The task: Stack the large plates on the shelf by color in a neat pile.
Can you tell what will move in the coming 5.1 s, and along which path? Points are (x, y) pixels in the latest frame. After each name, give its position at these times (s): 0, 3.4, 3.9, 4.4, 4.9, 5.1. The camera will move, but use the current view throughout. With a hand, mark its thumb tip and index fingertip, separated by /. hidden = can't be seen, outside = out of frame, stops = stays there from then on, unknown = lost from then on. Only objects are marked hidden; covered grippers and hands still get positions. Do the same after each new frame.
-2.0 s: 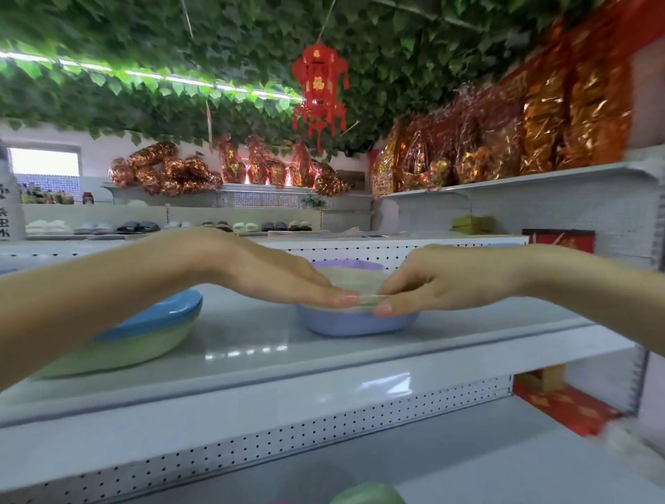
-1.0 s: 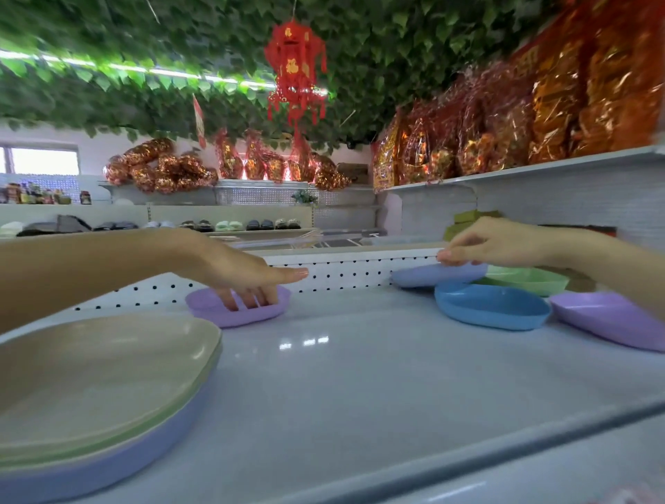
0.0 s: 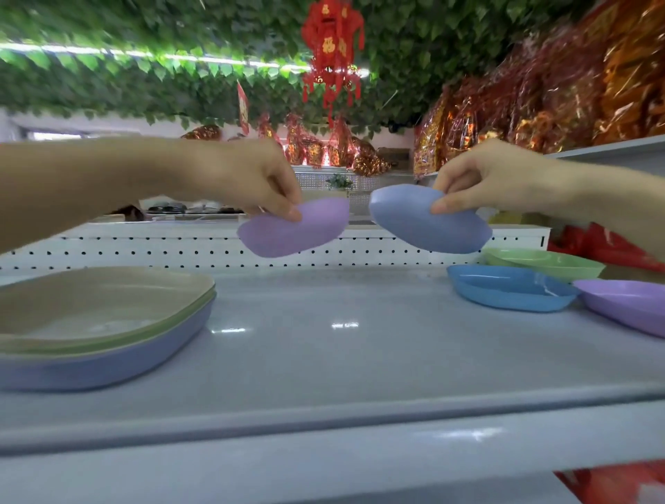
purple plate: (294, 225) outside outside stops
periwinkle plate: (429, 219) (88, 271) (110, 276) stops
left hand: (299, 216)/(298, 223) outside unknown
right hand: (427, 211)/(431, 211) outside outside outside outside outside

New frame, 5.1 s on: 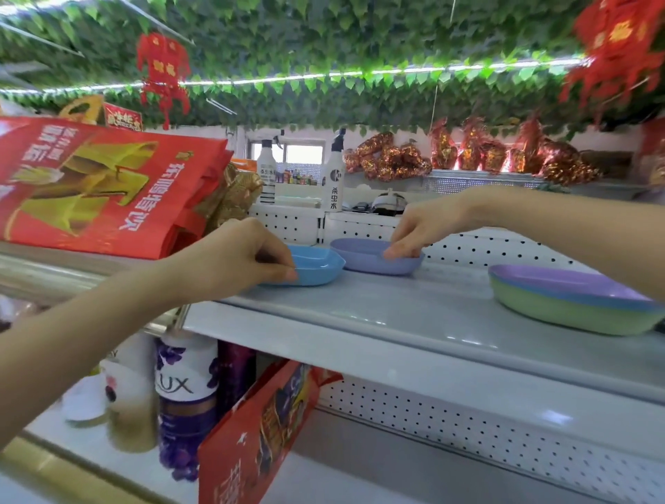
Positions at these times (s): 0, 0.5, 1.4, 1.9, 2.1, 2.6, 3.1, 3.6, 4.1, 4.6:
periwinkle plate: (376, 257) (461, 174) outside outside outside outside outside stops
blue plate: (296, 266) (358, 196) (577, 281) (576, 279) (577, 280) (583, 285) (571, 282) stops
left hand: (296, 273)/(297, 281) (374, 176)/(371, 192) (637, 272)/(587, 280) outside/(597, 292) unknown
right hand: (383, 257)/(399, 268) (499, 189)/(537, 184) outside outside unknown

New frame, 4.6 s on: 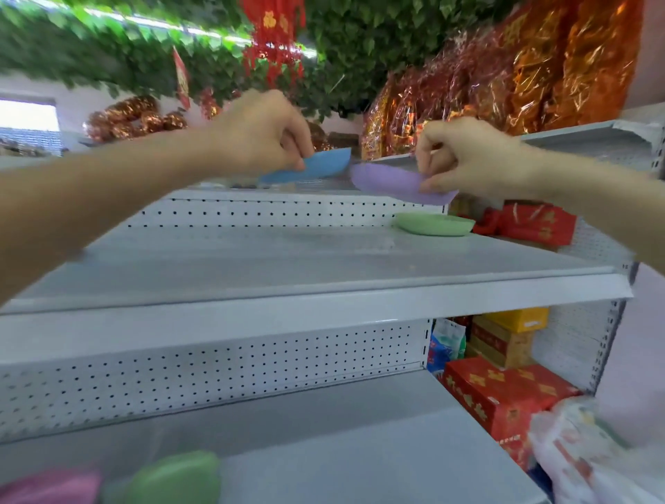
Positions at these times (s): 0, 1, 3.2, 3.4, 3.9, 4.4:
blue plate: (310, 166) outside hidden hidden hidden hidden
purple plate: (402, 184) outside hidden hidden hidden hidden
green plate: (434, 223) (434, 223) (434, 223) (434, 223) (426, 222) (413, 212)
left hand: (298, 163)/(311, 157) outside (215, 179)/(226, 187) (333, 181)/(328, 184) (417, 217)/(413, 210) (407, 212)/(385, 214)
right hand: (422, 190)/(425, 174) outside (303, 212)/(312, 193) (404, 223)/(405, 206) (448, 219)/(440, 212) (432, 211)/(435, 208)

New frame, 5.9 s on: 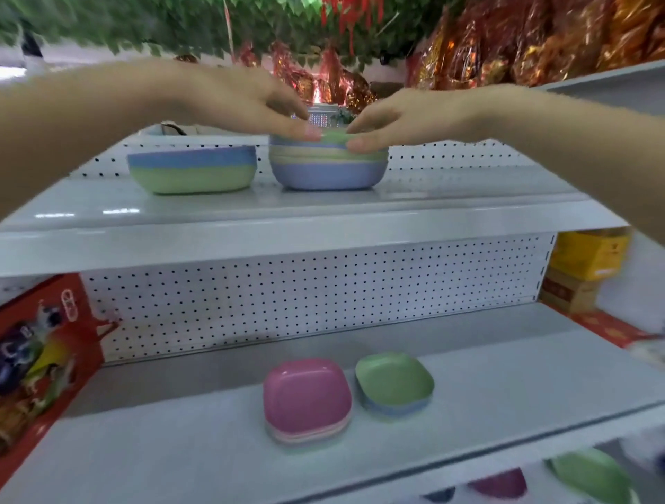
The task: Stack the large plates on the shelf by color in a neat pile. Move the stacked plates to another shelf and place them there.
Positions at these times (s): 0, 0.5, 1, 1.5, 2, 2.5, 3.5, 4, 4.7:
stack of periwinkle, green and beige plates: (328, 169) (328, 169) (328, 169) (353, 173) (399, 174) (399, 175) outside outside outside
periwinkle plate: (328, 146) (328, 146) (328, 146) (353, 150) (400, 149) (400, 151) outside outside outside
green plate: (332, 137) (333, 138) (328, 136) (351, 136) (404, 134) (404, 135) outside outside outside

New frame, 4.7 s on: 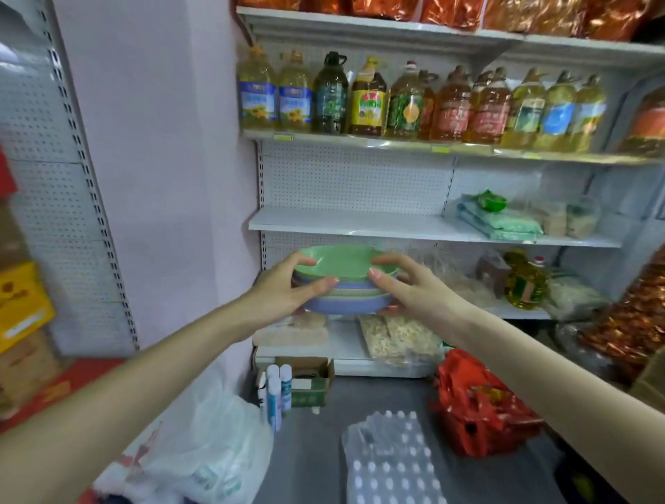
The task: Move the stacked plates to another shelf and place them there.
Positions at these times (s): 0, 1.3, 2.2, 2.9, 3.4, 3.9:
stack of periwinkle, green and beige plates: (346, 300) (307, 208) (320, 223) (320, 216) hidden hidden
periwinkle plate: (346, 285) (306, 202) hidden hidden hidden hidden
green plate: (346, 263) (306, 192) (319, 206) (319, 202) (321, 194) hidden
left hand: (344, 276)/(323, 261) (304, 196)/(300, 196) (315, 218)/(311, 215) (316, 212)/(312, 208) (301, 210)/(298, 200) (208, 233)/(199, 217)
right hand: (368, 274)/(365, 265) (312, 200)/(313, 200) (323, 217)/(324, 217) (324, 213)/(325, 212) (315, 211)/(308, 202) (231, 236)/(208, 223)

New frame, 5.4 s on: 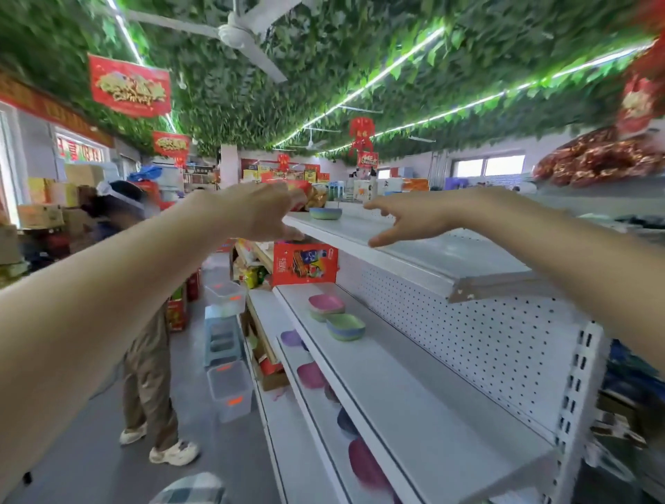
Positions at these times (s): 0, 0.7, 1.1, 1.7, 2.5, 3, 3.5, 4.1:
stack of green and blue plates: (325, 216) (325, 216) (325, 216) (322, 215) (338, 207) (425, 188) hidden hidden
blue plate: hidden hidden (303, 204) (318, 209) (333, 201) (404, 178) hidden hidden
purple plate: (325, 209) (325, 209) (325, 209) (322, 207) (338, 198) (424, 168) hidden hidden
left hand: (300, 236)/(303, 198) (266, 216)/(272, 203) (280, 209)/(282, 197) (309, 210)/(313, 201) (328, 203)/(334, 200) (411, 185)/(424, 179) unknown
right hand: (366, 240)/(360, 200) (301, 208)/(309, 196) (306, 212)/(317, 203) (318, 211)/(330, 205) (331, 202)/(341, 206) (416, 189)/(429, 180) unknown

